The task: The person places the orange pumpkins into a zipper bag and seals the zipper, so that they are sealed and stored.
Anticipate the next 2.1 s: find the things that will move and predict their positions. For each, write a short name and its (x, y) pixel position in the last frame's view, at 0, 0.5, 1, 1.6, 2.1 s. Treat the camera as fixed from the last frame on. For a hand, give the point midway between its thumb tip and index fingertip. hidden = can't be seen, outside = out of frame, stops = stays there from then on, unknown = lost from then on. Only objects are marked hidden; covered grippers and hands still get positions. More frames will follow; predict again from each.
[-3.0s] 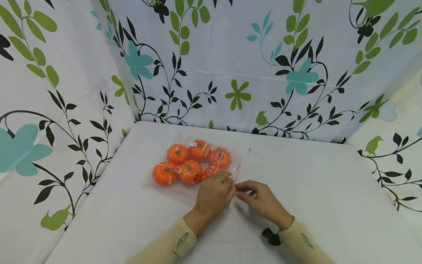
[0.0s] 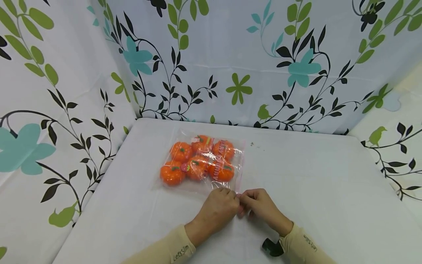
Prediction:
clear plastic zipper bag: (200, 163) (200, 163) (201, 165) (204, 166) (209, 169)
small orange pumpkin: (222, 171) (222, 171) (225, 175) (226, 173) (231, 177)
right hand: (234, 200) (233, 197) (235, 187) (236, 174) (248, 160)

